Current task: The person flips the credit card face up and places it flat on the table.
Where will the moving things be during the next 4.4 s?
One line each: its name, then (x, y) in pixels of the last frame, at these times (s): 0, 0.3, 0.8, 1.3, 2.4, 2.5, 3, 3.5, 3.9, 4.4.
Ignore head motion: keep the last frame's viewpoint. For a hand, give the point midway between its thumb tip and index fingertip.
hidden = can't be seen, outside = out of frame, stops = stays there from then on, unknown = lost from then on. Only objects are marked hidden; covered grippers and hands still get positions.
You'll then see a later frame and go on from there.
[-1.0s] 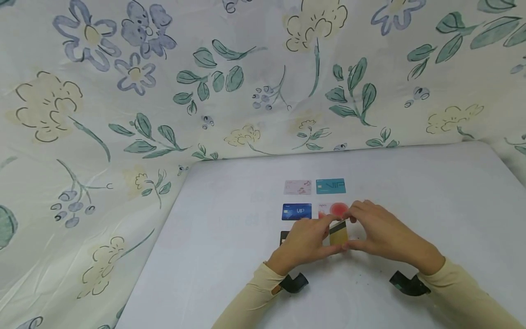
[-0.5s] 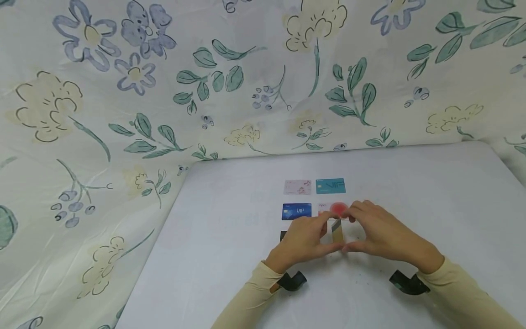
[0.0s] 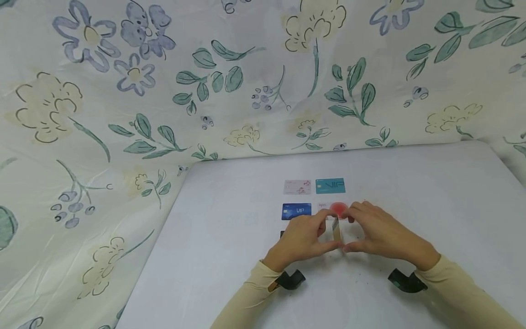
left hand: (324, 230) (325, 230) (325, 231) (325, 231) (319, 223) (318, 223) (312, 224) (309, 227) (308, 229) (309, 233)

